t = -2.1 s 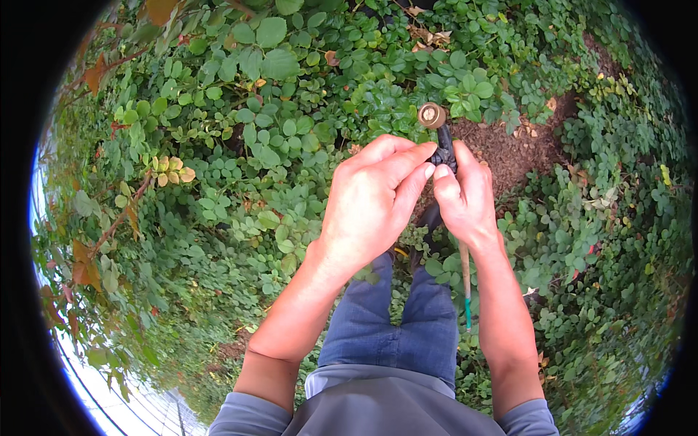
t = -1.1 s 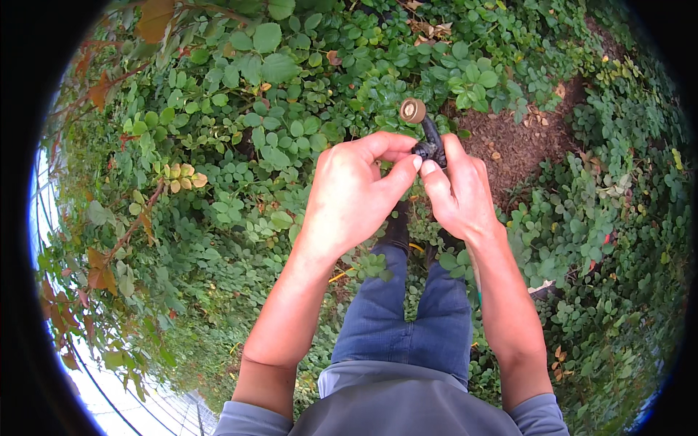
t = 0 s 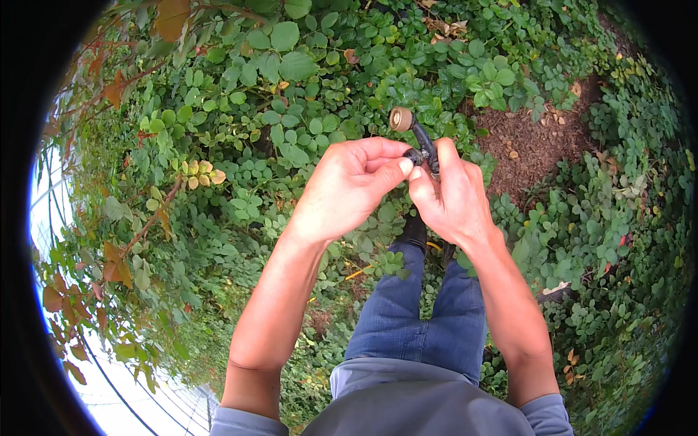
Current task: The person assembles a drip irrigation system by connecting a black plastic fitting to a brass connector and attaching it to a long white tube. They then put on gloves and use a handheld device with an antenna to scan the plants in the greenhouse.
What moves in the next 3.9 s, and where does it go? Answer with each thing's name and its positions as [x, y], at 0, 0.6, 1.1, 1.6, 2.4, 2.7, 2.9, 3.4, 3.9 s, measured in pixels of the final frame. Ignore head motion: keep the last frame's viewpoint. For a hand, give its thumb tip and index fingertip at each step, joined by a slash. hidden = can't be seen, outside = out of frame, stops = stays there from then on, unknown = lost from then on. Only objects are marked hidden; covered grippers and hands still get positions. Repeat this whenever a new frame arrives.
spray wand with teal grip and black nozzle head: [428, 153] [420, 167] [414, 166] [415, 162] [402, 171] [394, 166] [401, 170] [412, 177] [407, 180]
left hand: [411, 161]/[414, 158] [407, 176]/[409, 174] [409, 182]/[409, 181] [416, 185]/[413, 182] [401, 190]/[400, 185] [397, 185]/[393, 184] [402, 187]/[401, 183] [395, 202]/[394, 178] [390, 197]/[394, 182]
right hand: [408, 173]/[432, 167] [409, 188]/[425, 175] [403, 192]/[421, 174] [409, 185]/[424, 171] [400, 189]/[414, 180] [393, 185]/[408, 181] [400, 187]/[413, 184] [412, 198]/[412, 158] [406, 197]/[410, 160]

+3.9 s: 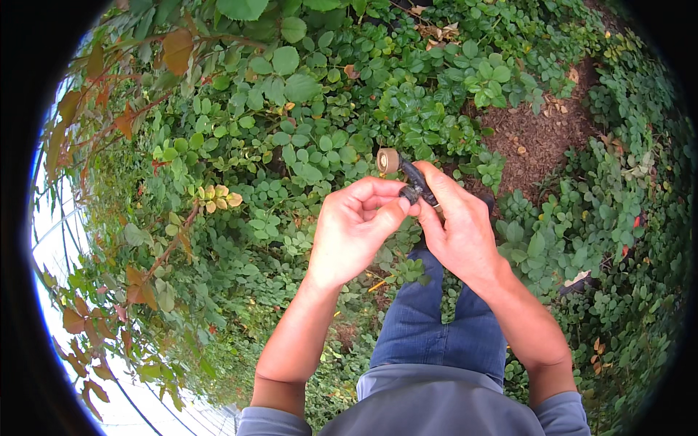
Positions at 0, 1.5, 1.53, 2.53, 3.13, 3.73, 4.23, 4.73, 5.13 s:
spray wand with teal grip and black nozzle head: [418, 185] [409, 215] [408, 215] [410, 216] [430, 190] [447, 193] [467, 174] [455, 176] [453, 174]
left hand: [403, 203]/[406, 188] [396, 240]/[411, 235] [396, 240]/[412, 235] [399, 240]/[414, 246] [387, 182]/[417, 197] [365, 149]/[411, 135] [443, 208]/[437, 176] [443, 202]/[434, 171] [438, 203]/[435, 175]
right hand: [419, 202]/[418, 166] [408, 228]/[380, 196] [409, 228]/[379, 197] [413, 222]/[375, 197] [436, 184]/[403, 175] [415, 218]/[410, 187] [444, 192]/[435, 185] [454, 190]/[441, 178] [448, 188]/[435, 170]

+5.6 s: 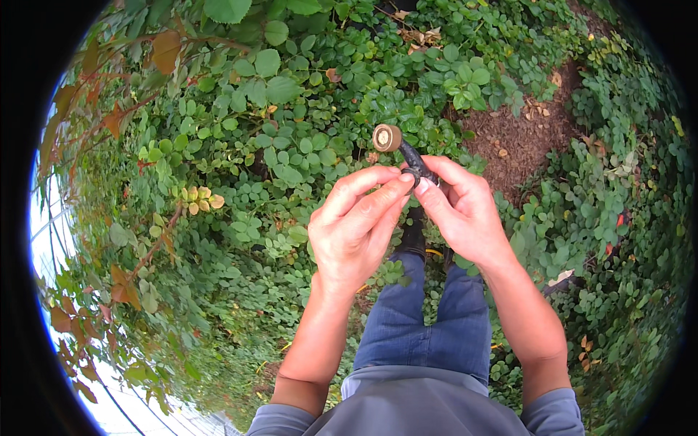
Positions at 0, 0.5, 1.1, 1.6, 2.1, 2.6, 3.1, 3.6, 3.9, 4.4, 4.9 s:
spray wand with teal grip and black nozzle head: [419, 170] [415, 172] [413, 179] [416, 183] [411, 182] [419, 173] [417, 171] [410, 174] [391, 176] [380, 177] [382, 175]
small silver nozzle cap: hidden hidden hidden hidden hidden [370, 217] [376, 192] [392, 192] [376, 194] [363, 194] [366, 190]
left hand: [398, 196]/[404, 176] [398, 200]/[390, 174] [397, 204]/[386, 177] [392, 213]/[389, 180] [386, 197]/[385, 176] [364, 221]/[366, 172] [386, 204]/[380, 167] [398, 207]/[380, 176] [382, 199]/[373, 186] [373, 209]/[356, 183] [375, 203]/[353, 175]
right hand: [415, 184]/[406, 166] [411, 189]/[404, 166] [406, 200]/[408, 173] [388, 205]/[409, 176] [391, 202]/[408, 173] [397, 192]/[410, 163] [429, 181]/[411, 163] [413, 189]/[410, 165] [396, 196]/[398, 169] [386, 195]/[390, 166] [384, 194]/[390, 166]

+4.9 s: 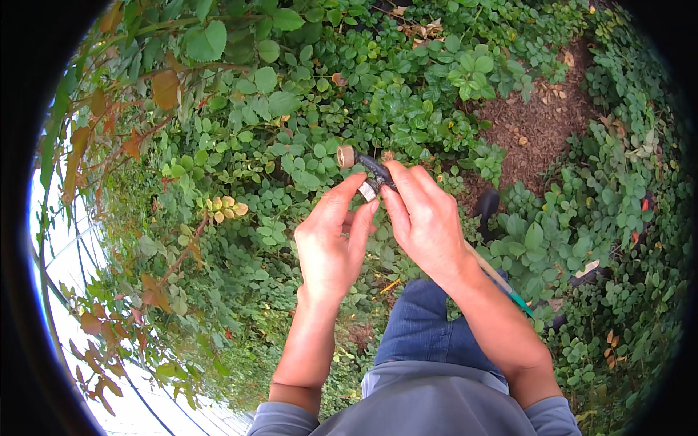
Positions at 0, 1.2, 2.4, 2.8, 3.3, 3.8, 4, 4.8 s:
spray wand with teal grip and black nozzle head: [381, 175] [380, 175] [388, 182] [391, 178] [397, 179] [503, 256] [522, 243] [582, 206]
small silver nozzle cap: [368, 192] [365, 190] [361, 185] [367, 183] [372, 185] [366, 169] [393, 122] hidden
left hand: [376, 203]/[354, 178] [374, 199]/[364, 187] [372, 185]/[370, 199] [379, 186]/[364, 176] [364, 167]/[376, 195] [373, 180]/[384, 170] [459, 240]/[459, 213] [609, 129]/[601, 137]
right hand: [384, 194]/[388, 167] [385, 192]/[388, 166] [400, 199]/[406, 196] [402, 197]/[413, 196] [403, 200]/[415, 192] [415, 185]/[422, 183] [431, 152]/[442, 158] [563, 307]/[565, 300]

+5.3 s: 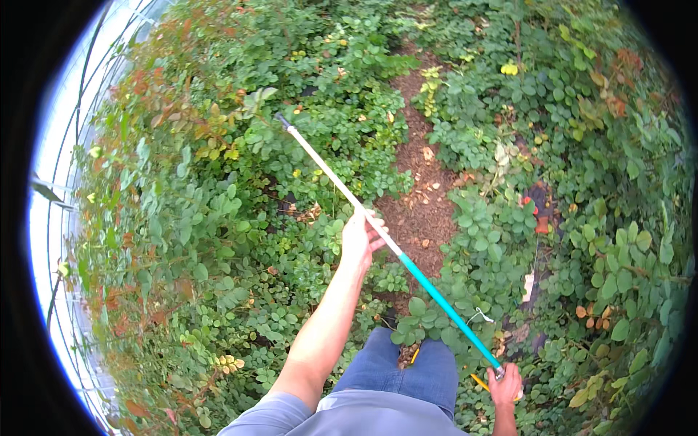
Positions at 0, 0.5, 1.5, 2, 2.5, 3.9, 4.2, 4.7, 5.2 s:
spray wand with teal grip and black nozzle head: [400, 255] [402, 221] [369, 233] [393, 225] [451, 243] stops
pair of dark gray and orange work gloves: [537, 204] [537, 204] [537, 204] [537, 204] [537, 204] [392, 290] [383, 304] [391, 305] [399, 305]
left hand: [353, 207]/[369, 213] [385, 213]/[382, 194] [381, 270]/[398, 271] [419, 253]/[431, 255] [494, 265]/[493, 265] [362, 307]/[367, 311] [354, 316]/[359, 320] [361, 310]/[365, 313] [371, 312]/[375, 313]
right hand: [490, 372]/[503, 369] [461, 408]/[472, 404] [447, 413]/[459, 393] [506, 336]/[508, 323] [531, 225]/[544, 220] [478, 331]/[481, 323] [476, 329]/[478, 329] [477, 330]/[483, 323] [479, 330]/[486, 325]

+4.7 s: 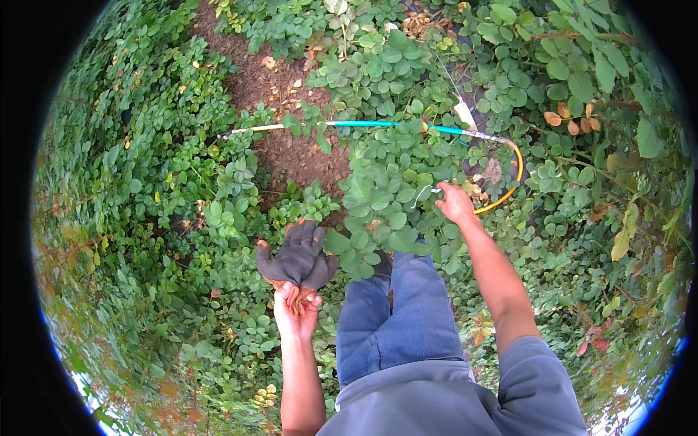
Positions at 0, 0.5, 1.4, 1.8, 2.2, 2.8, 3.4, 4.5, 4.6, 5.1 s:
pair of dark gray and orange work gloves: [298, 262] [307, 256] [305, 278] [309, 290] [288, 326] [265, 353] [251, 350] [256, 349] stops
white twisted tie strip: [426, 191] [428, 192] [438, 192] [467, 247] [434, 270] [438, 278] [435, 272] hidden hidden hidden
left hand: [283, 282]/[291, 281] [292, 278]/[299, 273] [299, 294]/[302, 281] [310, 311]/[308, 292] [291, 354]/[284, 324] [266, 368]/[262, 354] [254, 368]/[252, 354] [250, 365]/[248, 351] [249, 365]/[247, 351] [247, 373]/[246, 358]
right hand: [440, 201]/[441, 189] [442, 201]/[445, 191] [442, 203]/[444, 205] [507, 248]/[494, 254] [469, 285]/[462, 284] [451, 277]/[458, 282] [444, 279]/[435, 279] [480, 272]/[473, 266] [472, 280]/[465, 278] [463, 274]/[457, 281]

